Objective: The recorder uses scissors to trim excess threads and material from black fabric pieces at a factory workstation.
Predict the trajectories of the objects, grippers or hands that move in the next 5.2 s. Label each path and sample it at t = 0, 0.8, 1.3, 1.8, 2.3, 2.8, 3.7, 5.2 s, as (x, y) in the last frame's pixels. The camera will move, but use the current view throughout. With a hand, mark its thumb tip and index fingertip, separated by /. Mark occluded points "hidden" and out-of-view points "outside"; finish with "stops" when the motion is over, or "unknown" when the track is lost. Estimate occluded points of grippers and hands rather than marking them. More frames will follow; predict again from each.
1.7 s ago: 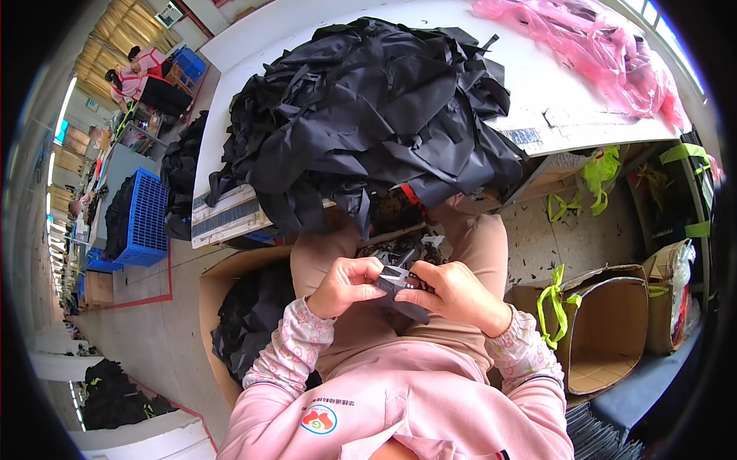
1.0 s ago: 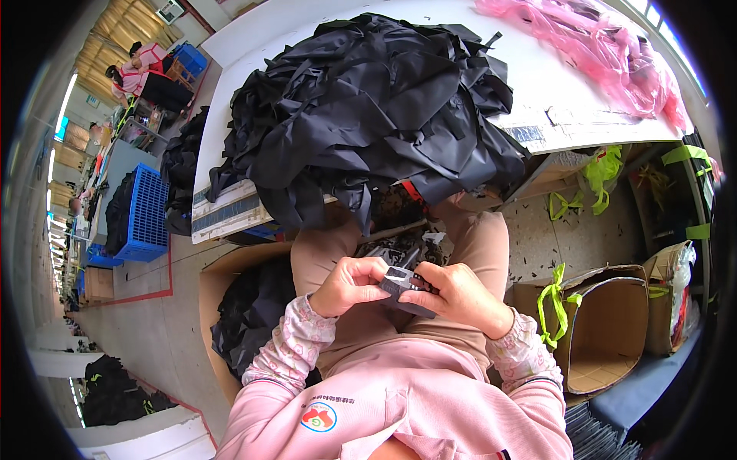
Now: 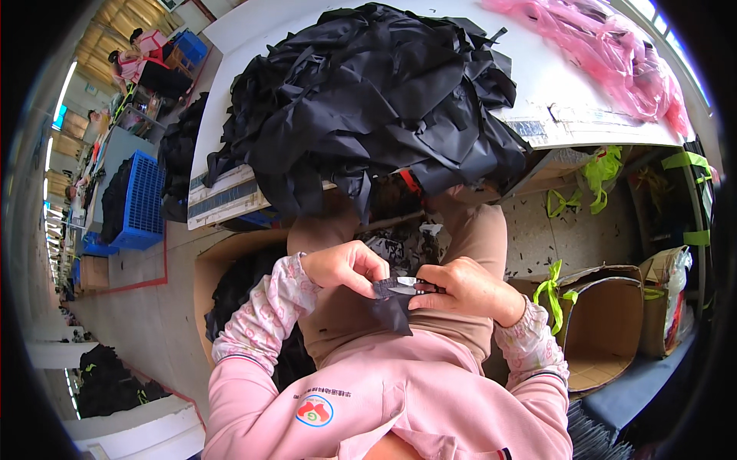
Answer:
small metal thread snips: (419, 286) (411, 299) (414, 288) (409, 268) (409, 265) (420, 255) (418, 269) (437, 282)
black fabric piece: (391, 307) (390, 320) (392, 315) (394, 267) (392, 266) (380, 263) (271, 311) hidden
black fabric piece: hidden hidden hidden hidden hidden hidden (283, 135) (359, 296)
left hand: (374, 297)/(378, 294) (376, 312)/(380, 312) (376, 313)/(380, 311) (388, 265)/(395, 257) (388, 267)/(393, 261) (351, 258)/(350, 252) (269, 161)/(266, 152) (335, 249)/(387, 259)
right hand: (415, 306)/(433, 288) (412, 317)/(422, 297) (415, 306)/(427, 289) (401, 283)/(422, 269) (402, 282)/(423, 272) (415, 272)/(437, 265) (413, 276)/(424, 266) (411, 293)/(415, 287)

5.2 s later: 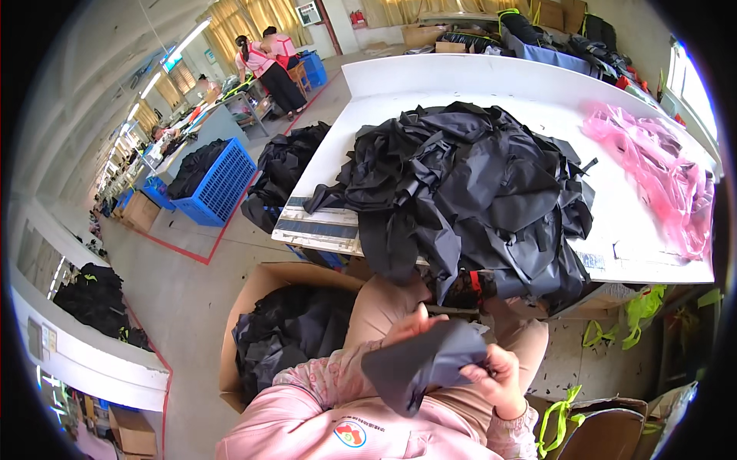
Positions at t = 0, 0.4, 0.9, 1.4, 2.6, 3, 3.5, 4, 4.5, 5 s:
small metal thread snips: (488, 368) (533, 339) (543, 337) (556, 342) (487, 335) (488, 337) (484, 339) (493, 330) (496, 321) (458, 331)
black fabric piece: (424, 360) (489, 322) (486, 320) (487, 327) (465, 331) (459, 345) (457, 348) (459, 356) (459, 342) (452, 327)
left hand: (422, 316)/(460, 338) (447, 362)/(471, 325) (447, 318)/(458, 311) (448, 316)/(455, 299) (454, 332)/(459, 322) (455, 326)/(458, 324) (450, 343)/(456, 334) (452, 345)/(460, 337) (450, 334)/(453, 327) (444, 328)/(446, 319)
right hand: (465, 370)/(470, 367) (511, 336)/(520, 325) (522, 334)/(525, 330) (549, 325)/(552, 324) (475, 334)/(482, 331) (472, 336)/(477, 334) (471, 335)/(476, 336) (469, 337)/(473, 327) (479, 324)/(495, 311) (454, 343)/(448, 351)

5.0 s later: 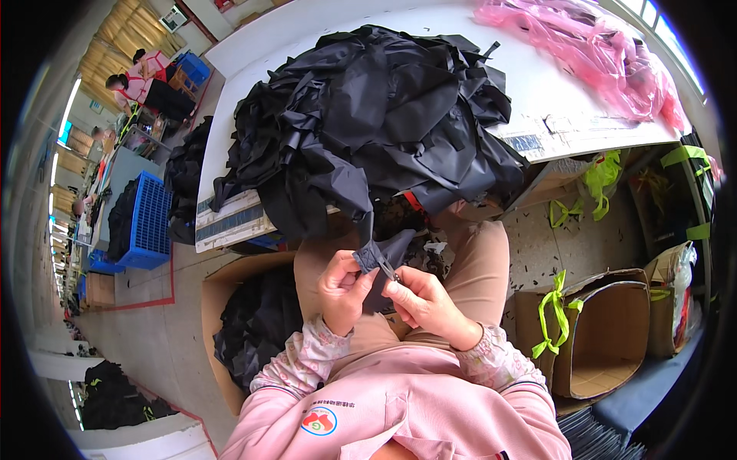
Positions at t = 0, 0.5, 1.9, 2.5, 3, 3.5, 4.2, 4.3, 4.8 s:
small metal thread snips: (389, 271) (395, 277) (413, 280) (418, 283) (421, 299) (411, 315) (410, 314) (412, 304) (413, 290)
black fabric piece: (381, 269) (385, 267) (397, 283) (404, 294) (397, 320) (395, 335) (397, 338) (398, 335) (399, 297)
left hand: (373, 272)/(371, 263) (380, 279)/(377, 269) (385, 295)/(388, 284) (389, 305)/(394, 296) (376, 314)/(380, 311) (376, 328)/(379, 327) (381, 332)/(383, 331) (385, 325)/(388, 323) (392, 291)/(397, 285)
right hand: (388, 287)/(389, 296) (383, 289)/(398, 282) (407, 299)/(429, 289) (415, 300)/(435, 289) (418, 318)/(435, 302) (411, 334)/(421, 313) (414, 333)/(424, 313) (417, 323)/(432, 306) (406, 309)/(422, 292)

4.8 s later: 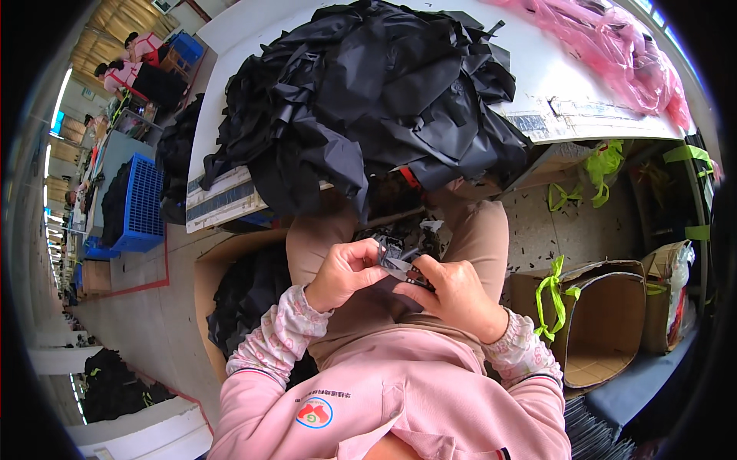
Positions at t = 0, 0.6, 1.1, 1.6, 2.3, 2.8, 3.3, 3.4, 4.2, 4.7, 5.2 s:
small metal thread snips: (409, 271) (411, 271) (407, 268) (440, 222) (406, 247) (431, 254) (425, 260) (433, 260) (427, 250) (525, 202) (518, 206)
black fabric piece: (395, 282) (397, 277) (397, 281) (386, 285) (253, 327) (253, 327) (253, 327) (253, 327) hidden hidden hidden
black fabric piece: hidden hidden hidden hidden (328, 151) (327, 155) (202, 243) (188, 291) (388, 244) (448, 185) (435, 213)
left hand: (387, 273)/(392, 266) (385, 271)/(390, 265) (389, 274)/(396, 264) (375, 266)/(373, 264) (277, 218)/(276, 217) (297, 164)/(296, 157) (138, 347)/(141, 354) (88, 312)/(92, 318) (392, 239)/(408, 226) (413, 224)/(422, 202) (408, 233)/(411, 224)
right hand: (402, 292)/(419, 274) (404, 289)/(420, 274) (399, 286)/(422, 275) (437, 241)/(437, 249) (402, 260)/(414, 252) (425, 265)/(435, 258) (412, 260)/(417, 261) (417, 256)/(419, 259) (413, 246)/(418, 236) (508, 195)/(508, 221) (451, 240)/(468, 222)

